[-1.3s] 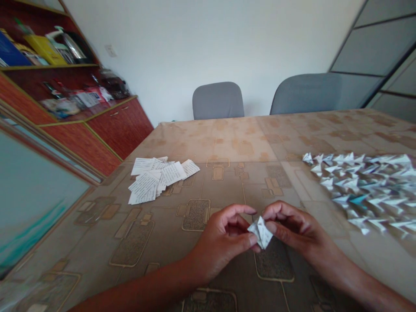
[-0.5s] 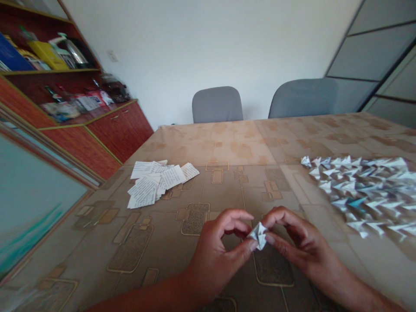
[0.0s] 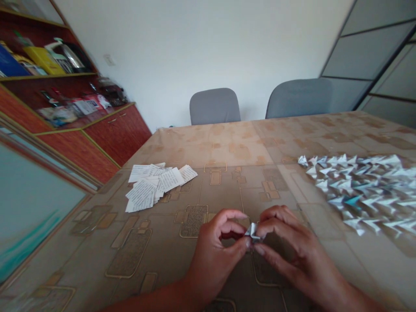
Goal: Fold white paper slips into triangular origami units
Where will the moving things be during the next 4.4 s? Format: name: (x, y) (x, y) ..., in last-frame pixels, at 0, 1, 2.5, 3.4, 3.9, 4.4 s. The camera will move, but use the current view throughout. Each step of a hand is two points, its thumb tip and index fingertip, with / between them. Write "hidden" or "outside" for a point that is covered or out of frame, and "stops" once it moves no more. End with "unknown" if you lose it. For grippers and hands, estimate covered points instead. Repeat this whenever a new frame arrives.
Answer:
left hand: (251, 239)/(248, 222) (253, 238)/(255, 236) (254, 233)/(252, 237) (256, 248)/(247, 244) (250, 242)/(246, 246) (251, 243)/(248, 244)
right hand: (260, 242)/(259, 244) (261, 236)/(261, 236) (261, 228)/(263, 229) (258, 244)/(255, 247) (257, 241)/(258, 247) (256, 240)/(257, 245)

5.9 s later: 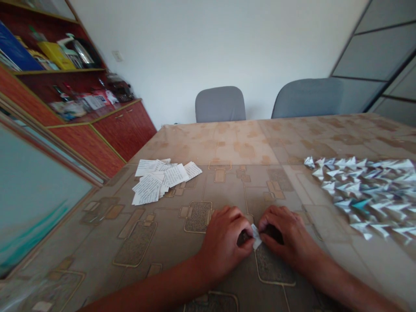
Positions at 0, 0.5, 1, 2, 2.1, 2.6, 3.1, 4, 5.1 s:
folded white printed paper slip: (256, 237) (257, 235) (258, 238) (260, 248) (260, 247) (261, 249) (260, 249) (260, 246) (259, 229)
left hand: (250, 240)/(250, 237) (258, 243)/(254, 244) (257, 248)/(250, 246) (253, 254)/(255, 250) (253, 254)/(255, 250) (250, 255)/(256, 255) (247, 256)/(256, 255) (251, 257)/(257, 258) (256, 241)/(255, 234)
right hand: (266, 231)/(262, 235) (260, 224)/(255, 226) (263, 227)/(263, 232) (265, 244)/(268, 252) (264, 245)/(268, 254) (263, 244)/(268, 253) (266, 240)/(265, 246) (268, 238)/(266, 240) (265, 225)/(269, 232)

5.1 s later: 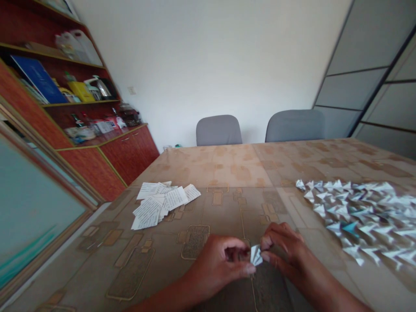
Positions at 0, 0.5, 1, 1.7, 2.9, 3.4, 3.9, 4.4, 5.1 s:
folded white printed paper slip: (256, 255) (255, 253) (255, 258) (257, 263) (256, 264) (255, 263) (259, 268) stops
left hand: (254, 268)/(252, 261) (255, 257)/(253, 269) (252, 269)/(251, 279) (251, 269)/(252, 281) (249, 271)/(248, 279) (247, 262)/(247, 272) (258, 278)/(254, 275) (257, 282)/(257, 281) (255, 280)/(255, 280)
right hand: (262, 251)/(266, 258) (260, 253)/(262, 256) (256, 252)/(263, 268) (255, 260)/(259, 268) (254, 263)/(262, 275) (256, 263)/(259, 267) (257, 264)/(268, 279) (265, 277)/(270, 288) (271, 272)/(268, 277)

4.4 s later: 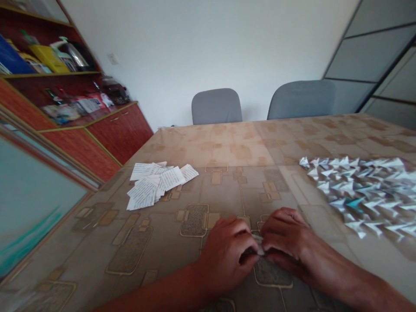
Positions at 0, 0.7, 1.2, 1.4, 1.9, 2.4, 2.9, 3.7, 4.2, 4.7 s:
folded white printed paper slip: (259, 246) (258, 245) (256, 243) (256, 242) (256, 242) (257, 244) (257, 244) (256, 238) (256, 234) (256, 234)
left hand: (256, 255)/(256, 254) (254, 253)/(254, 253) (250, 247)/(251, 250) (254, 254)/(250, 252) (254, 256)/(249, 253) (255, 256)/(250, 255) (254, 256)/(247, 256) (256, 246)/(251, 251) (258, 241)/(254, 254) (257, 236)/(253, 254)
right hand: (264, 251)/(269, 260) (270, 245)/(267, 250) (270, 244)/(265, 248) (269, 243)/(266, 248) (270, 244)/(266, 248) (269, 241)/(267, 244) (266, 240)/(263, 237) (263, 233)/(267, 237) (260, 238)/(264, 244) (262, 241)/(265, 241)

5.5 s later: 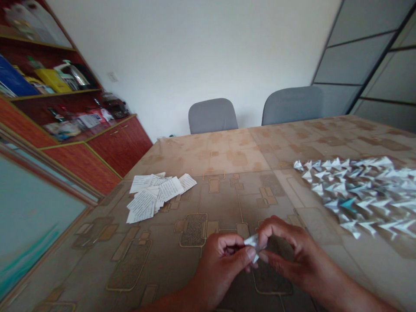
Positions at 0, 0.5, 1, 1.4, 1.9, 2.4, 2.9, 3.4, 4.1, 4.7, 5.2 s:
left hand: (258, 247)/(255, 265) (261, 258)/(256, 267) (259, 257)/(249, 261) (257, 259)/(246, 262) (255, 251)/(249, 258) (254, 251)/(254, 250) (252, 249)/(251, 251) (248, 238)/(246, 247) (240, 240)/(246, 232) (255, 252)/(250, 256) (254, 255)/(250, 259)
right hand: (260, 250)/(262, 254) (259, 249)/(263, 255) (256, 248)/(261, 254) (255, 245)/(257, 252) (255, 240)/(256, 247) (256, 245)/(262, 256) (257, 242)/(261, 254) (258, 244)/(261, 254) (260, 240)/(264, 246) (263, 246)/(262, 254) (264, 249)/(263, 258)

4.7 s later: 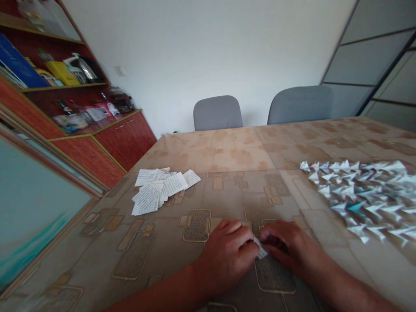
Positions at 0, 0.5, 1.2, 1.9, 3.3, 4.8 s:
left hand: (258, 250)/(253, 254) (257, 253)/(253, 256) (255, 251)/(253, 250) (252, 251)/(251, 249) (258, 246)/(257, 249) (252, 244)/(254, 247)

